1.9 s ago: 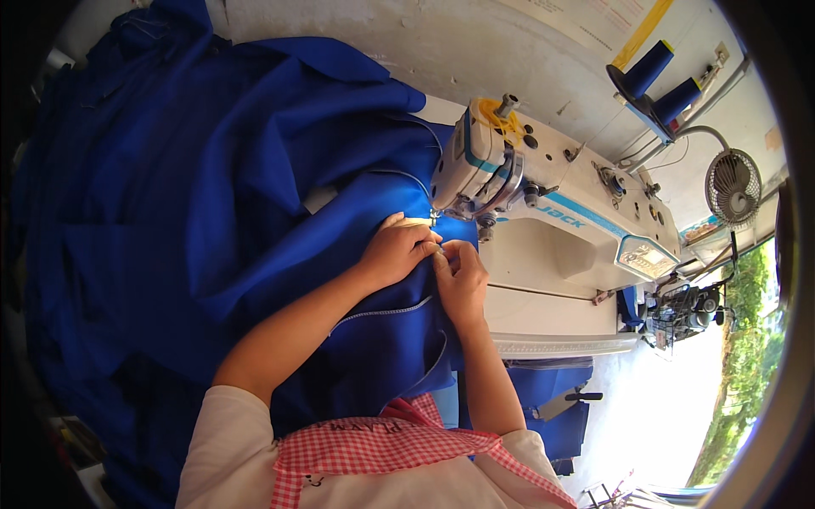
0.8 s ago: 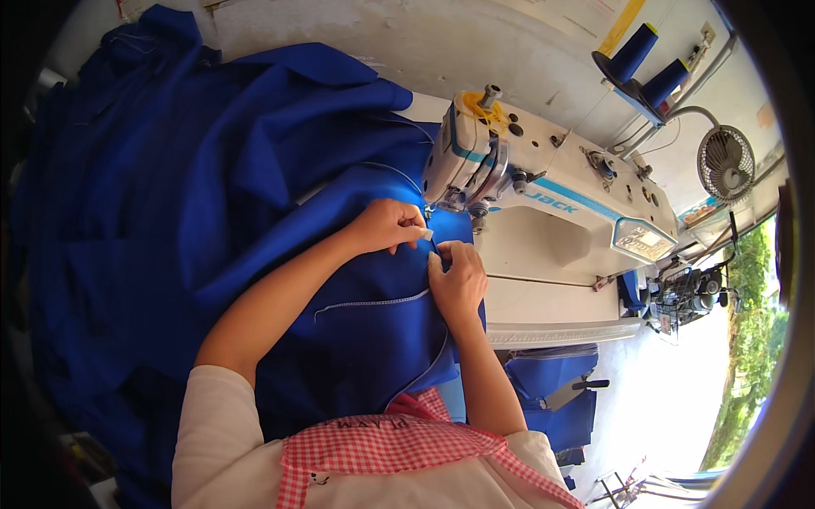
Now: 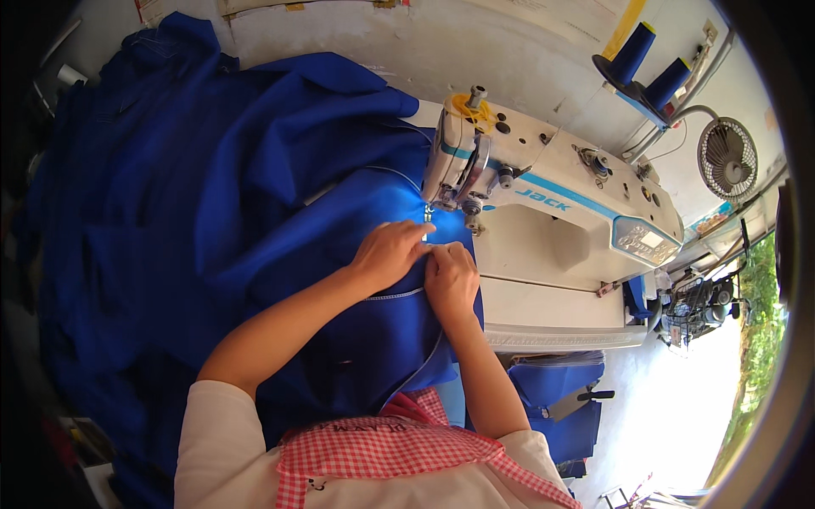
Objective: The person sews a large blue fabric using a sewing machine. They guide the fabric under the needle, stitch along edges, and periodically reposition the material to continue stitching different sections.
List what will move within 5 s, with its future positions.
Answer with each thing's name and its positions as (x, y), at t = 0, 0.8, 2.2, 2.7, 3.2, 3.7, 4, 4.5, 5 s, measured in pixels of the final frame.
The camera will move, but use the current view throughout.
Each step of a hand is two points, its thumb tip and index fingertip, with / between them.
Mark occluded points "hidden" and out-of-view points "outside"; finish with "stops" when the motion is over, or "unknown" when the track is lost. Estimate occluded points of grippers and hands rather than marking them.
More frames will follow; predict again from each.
large blue fabric piece: (309, 233) (315, 213) (320, 235) (310, 230) (307, 244) (309, 242) (303, 247) stops
left hand: (423, 246)/(425, 231) (405, 233)/(412, 229) (365, 183)/(379, 179) (399, 295)/(414, 272) (425, 311)/(434, 279) (423, 309)/(437, 277) (417, 316)/(431, 291) (420, 320)/(428, 295) (416, 307)/(423, 287)
right hand: (433, 255)/(433, 250) (427, 267)/(431, 253) (432, 331)/(433, 308) (420, 291)/(423, 288) (428, 227)/(433, 226) (436, 234)/(445, 235) (429, 251)/(436, 253) (442, 268)/(449, 263) (436, 277)/(439, 276)

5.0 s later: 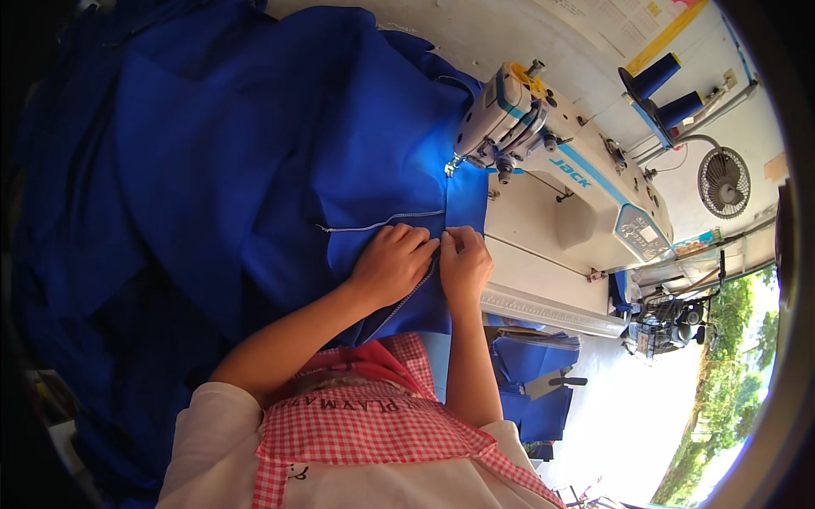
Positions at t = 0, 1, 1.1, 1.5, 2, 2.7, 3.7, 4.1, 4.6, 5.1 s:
large blue fabric piece: (329, 185) (332, 173) (334, 171) (337, 158) (337, 133) stops
left hand: (427, 261)/(437, 241) (428, 246)/(438, 230) (426, 243)/(440, 228) (423, 228)/(440, 218) (422, 190)/(439, 188) (416, 214)/(428, 205) (439, 194)/(448, 186) (433, 195)/(426, 190) (436, 186)/(437, 180) (439, 183)/(438, 181)
right hand: (448, 234)/(451, 234) (447, 310)/(429, 291) (449, 305)/(433, 294) (451, 285)/(441, 268) (448, 260)/(439, 236) (435, 272)/(419, 260) (441, 206)/(444, 203) stops

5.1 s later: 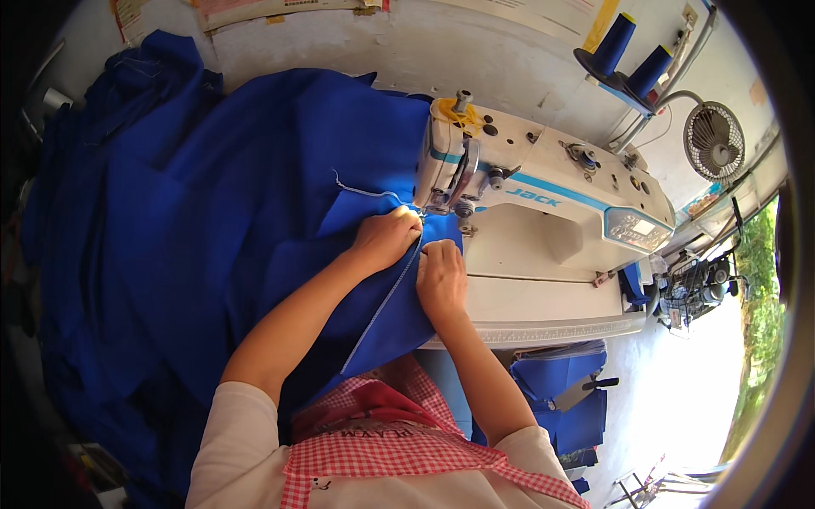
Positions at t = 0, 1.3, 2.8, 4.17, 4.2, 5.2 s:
left hand: (416, 231)/(415, 228) (414, 251)/(418, 240) (416, 248)/(421, 231) (411, 251)/(423, 239) (411, 250)/(422, 238) (421, 276)/(425, 250)
right hand: (424, 255)/(425, 250) (422, 252)/(421, 235) (445, 303)/(430, 290) (438, 290)/(426, 279) (438, 289)/(426, 278) (435, 279)/(424, 266)

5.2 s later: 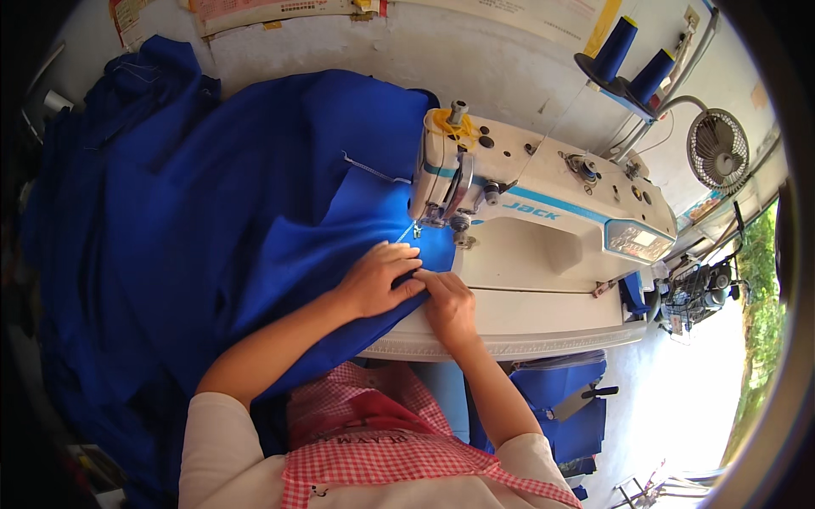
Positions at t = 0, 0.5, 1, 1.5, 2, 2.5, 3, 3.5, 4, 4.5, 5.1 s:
large blue fabric piece: (293, 211) (289, 207) (290, 198) (290, 198) (291, 188) (282, 190) (299, 243) (292, 241) (290, 239) (287, 235) (287, 224)
left hand: (417, 286)/(420, 261) (401, 305)/(421, 264) (398, 285)/(419, 250) (384, 283)/(410, 271) (386, 254)/(407, 247) (394, 243)/(407, 232) (408, 264)/(416, 245) (408, 266)/(416, 244) (407, 268)/(419, 251) (399, 262)/(410, 248) (371, 156)/(356, 166)
right hand: (431, 290)/(420, 277) (421, 291)/(417, 283) (422, 268)/(418, 259) (420, 279)/(419, 267) (425, 267)/(422, 248) (281, 370)/(275, 353) (483, 387)/(480, 386) (672, 210)/(661, 206) (653, 271)/(658, 266) (449, 334)/(444, 322) (395, 359)/(411, 369)

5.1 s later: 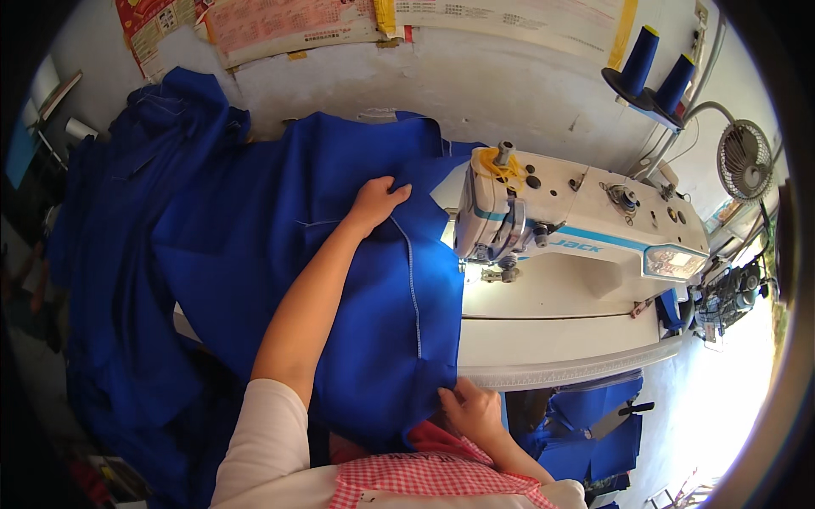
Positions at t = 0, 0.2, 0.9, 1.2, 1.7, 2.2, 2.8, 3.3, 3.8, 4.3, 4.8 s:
large blue fabric piece: (331, 261) (325, 261) (327, 260) (336, 270) (338, 308) (339, 303) (336, 289) (333, 268) (334, 260) (340, 251) (326, 266)
left hand: (411, 189)/(396, 199) (406, 185)/(393, 202) (397, 190)/(384, 211) (407, 225)/(407, 222) (446, 333)/(456, 301) (443, 361)/(458, 341) (454, 318)/(466, 296) (451, 303)/(464, 285) (449, 316)/(462, 289) (447, 294)/(455, 277) (362, 390)/(368, 383)
right hand: (440, 390)/(456, 399) (442, 391)/(459, 401) (405, 420)/(415, 415) (403, 432)/(412, 429) (441, 441)/(430, 434) (452, 412)/(458, 398) (463, 358)/(463, 355) (464, 331)/(462, 331) (471, 315)/(463, 304) (470, 309)/(466, 286) (402, 427)/(384, 407)

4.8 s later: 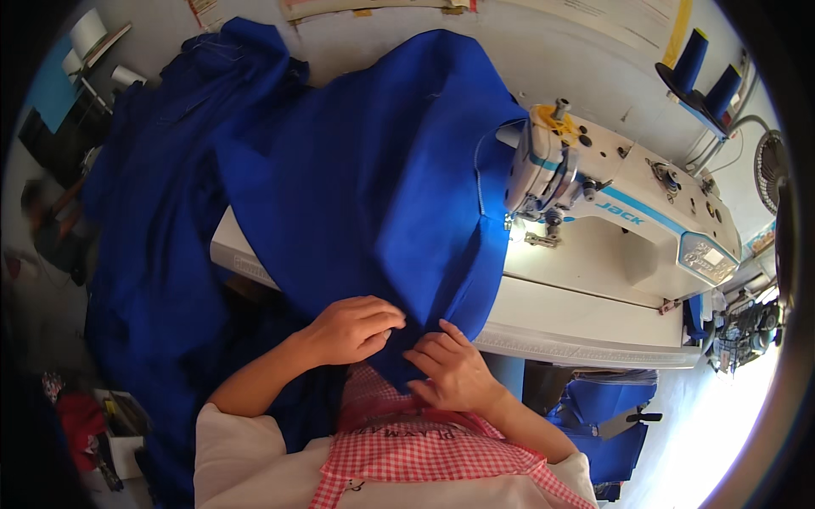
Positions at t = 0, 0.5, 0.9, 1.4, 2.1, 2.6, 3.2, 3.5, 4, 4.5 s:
large blue fabric piece: (376, 204) (354, 200) (348, 226) (359, 220) (294, 252) (386, 283) (386, 245) (389, 239) (391, 195) (393, 164)
left hand: (391, 332)/(398, 326) (407, 314)/(404, 314) (359, 406)/(345, 399) (291, 315)/(290, 294) (98, 396)/(97, 387) (220, 317)/(219, 312) (409, 263)/(403, 259) (408, 259)/(402, 257) (419, 196)/(417, 190) (416, 118)/(408, 120)
right hand: (423, 379)/(409, 355) (499, 391)/(505, 390) (546, 368)/(540, 359) (556, 305)/(540, 298) (289, 475)/(250, 452) (465, 409)/(458, 403) (467, 416)/(463, 413) (469, 419)/(474, 411) (464, 355)/(470, 345) (480, 274)/(489, 274)

